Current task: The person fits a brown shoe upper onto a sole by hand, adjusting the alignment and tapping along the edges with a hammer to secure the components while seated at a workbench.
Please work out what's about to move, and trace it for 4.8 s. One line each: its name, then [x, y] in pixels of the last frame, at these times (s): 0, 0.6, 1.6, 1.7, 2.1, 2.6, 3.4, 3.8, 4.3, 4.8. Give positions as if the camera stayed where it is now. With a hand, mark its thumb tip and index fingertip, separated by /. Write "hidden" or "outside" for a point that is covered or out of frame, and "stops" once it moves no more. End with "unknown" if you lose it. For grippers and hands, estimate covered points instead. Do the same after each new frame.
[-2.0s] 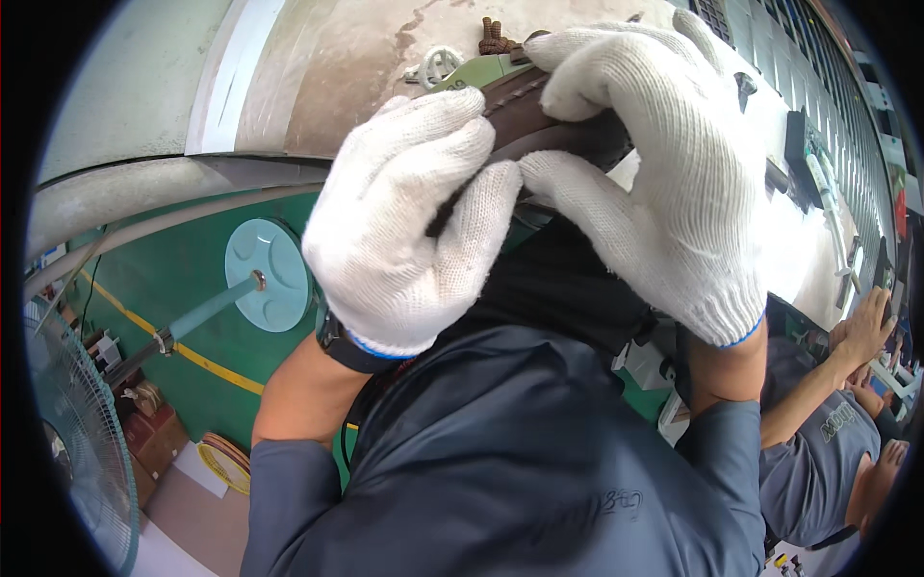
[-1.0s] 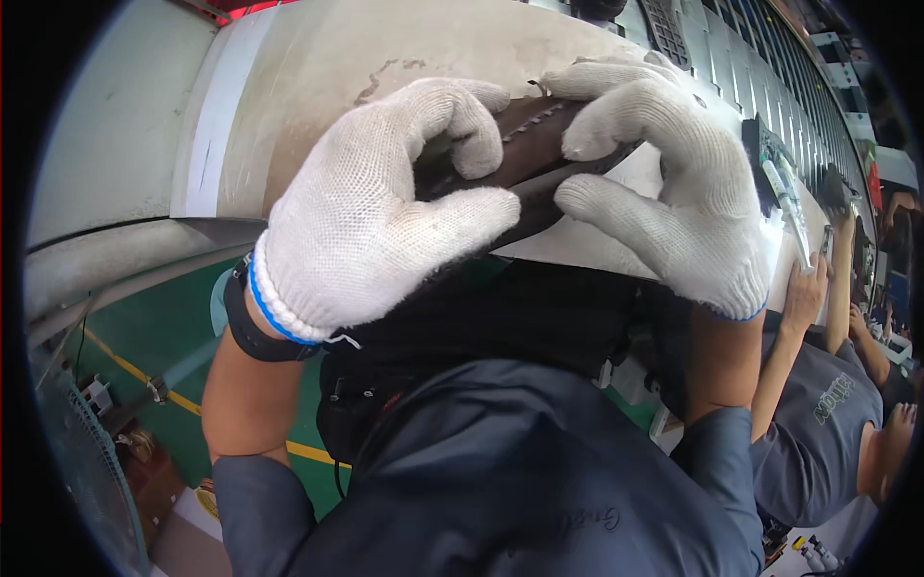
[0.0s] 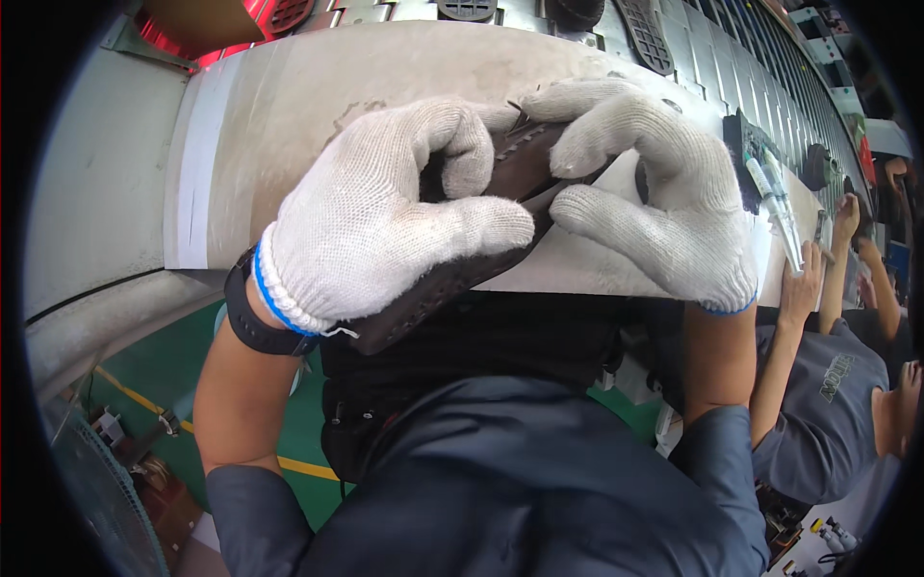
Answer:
brown suede shoe with sole: [491, 199] [525, 183] [510, 194] [512, 194] [507, 198] [492, 192] [454, 220] [448, 227] [423, 233] [455, 233]
left hand: [492, 224]/[439, 188] [513, 218]/[450, 168] [512, 274]/[485, 144] [512, 275]/[487, 146] [511, 267]/[491, 143] [502, 223]/[487, 139] [363, 47]/outside [390, 44]/[406, 13] [413, 31]/[432, 22] [434, 62]/[443, 46]
right hand: [566, 205]/[579, 166] [610, 174]/[573, 90] [597, 231]/[541, 113] [591, 233]/[546, 114] [571, 227]/[552, 107] [525, 212]/[530, 123] [510, 196]/[518, 179] [471, 178]/[480, 117] [467, 186]/[446, 100] [529, 192]/[516, 183]

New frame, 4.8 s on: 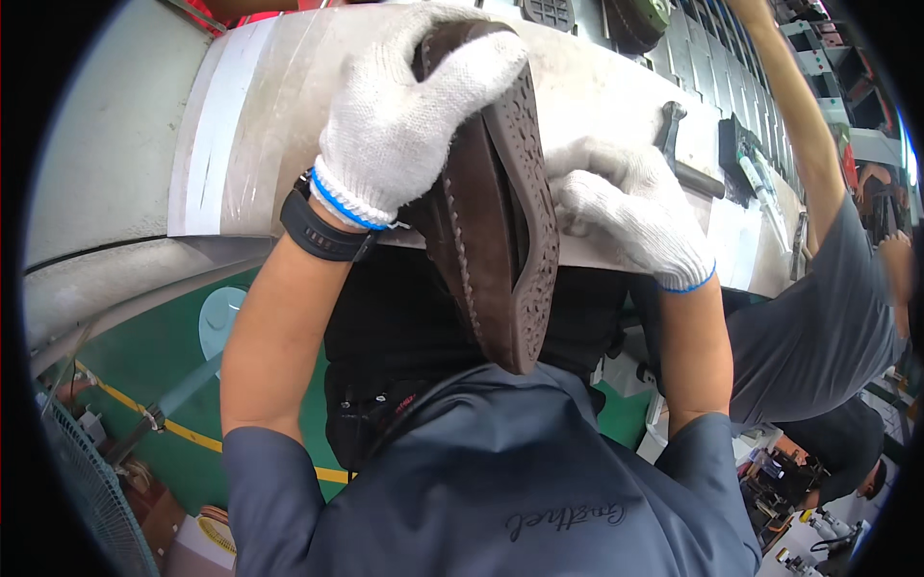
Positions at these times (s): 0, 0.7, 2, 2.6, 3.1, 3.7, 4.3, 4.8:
brown suede shoe with sole: [494, 202] [493, 206] [498, 204] [501, 195] [504, 195] [503, 198] [505, 195] [505, 152]
left hand: [498, 42]/[495, 31] [488, 51]/[481, 31] [527, 27]/[516, 9] [506, 20]/[496, 4] [506, 21]/[488, 0] [513, 20]/[496, 6] [517, 27]/[498, 7] outside
right hand: [562, 169]/[544, 163] [528, 192]/[551, 187] [502, 98]/[499, 75] [526, 176]/[519, 115] [508, 180]/[520, 90] [509, 221]/[546, 97] [513, 203]/[527, 88] [482, 81]/[499, 7]

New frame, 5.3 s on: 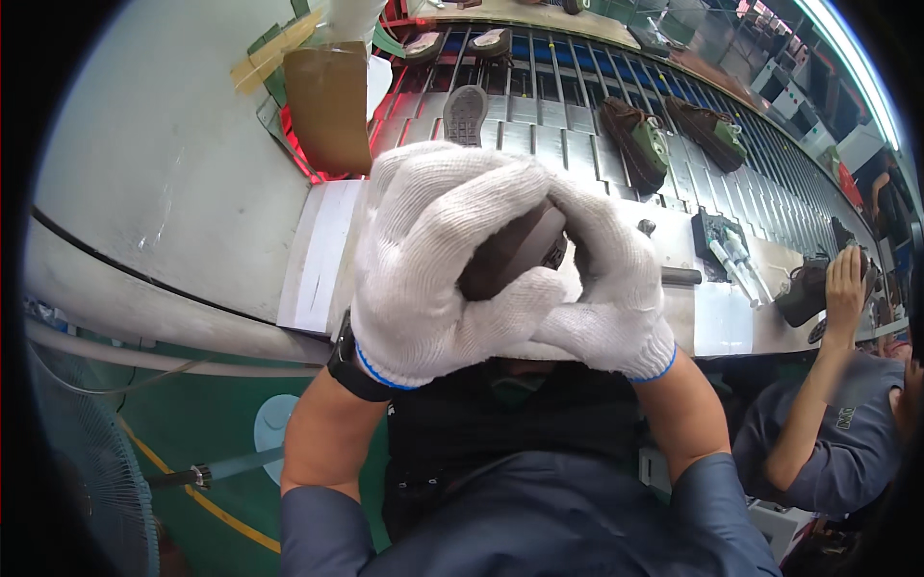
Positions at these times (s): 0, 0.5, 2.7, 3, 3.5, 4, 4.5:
brown suede shoe with sole: [513, 252] [503, 290] [498, 193] [548, 236] [527, 365] [570, 286] [569, 281]
metal hammer pliers: [676, 276] [647, 275] [625, 223] [774, 288] [677, 473] [656, 312] [664, 225]
left hand: [547, 283]/[530, 164] [471, 182]/[459, 181] [535, 230]/[466, 103] [567, 305]/[551, 154] [504, 434]/[514, 419] [581, 338]/[540, 236] [567, 337]/[543, 236]
right hand: [497, 311]/[533, 160] [658, 258]/[653, 231] [618, 174]/[578, 173] [777, 292]/[721, 208] [613, 500]/[593, 440] [650, 290]/[627, 284] [638, 207]/[620, 202]

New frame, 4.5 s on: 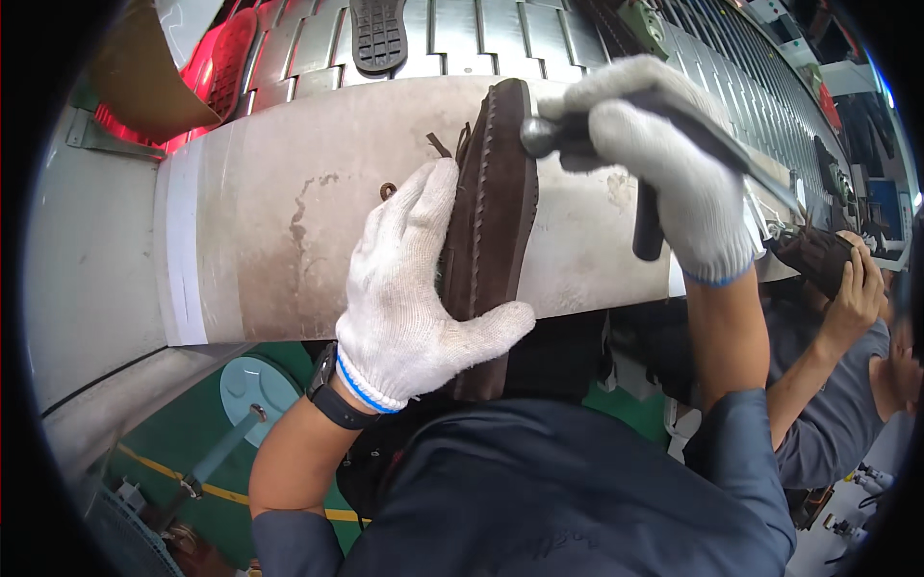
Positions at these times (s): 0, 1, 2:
brown suede shoe with sole: [488, 224] [498, 245] [413, 344]
metal hammer pliers: [642, 137] [650, 214] [598, 192]
left hand: [494, 302]/[439, 160] [490, 245]/[454, 157] [257, 196]/[355, 163]
right hand: [603, 114]/[566, 100] [632, 196]/[600, 175] [496, 447]/[395, 395]

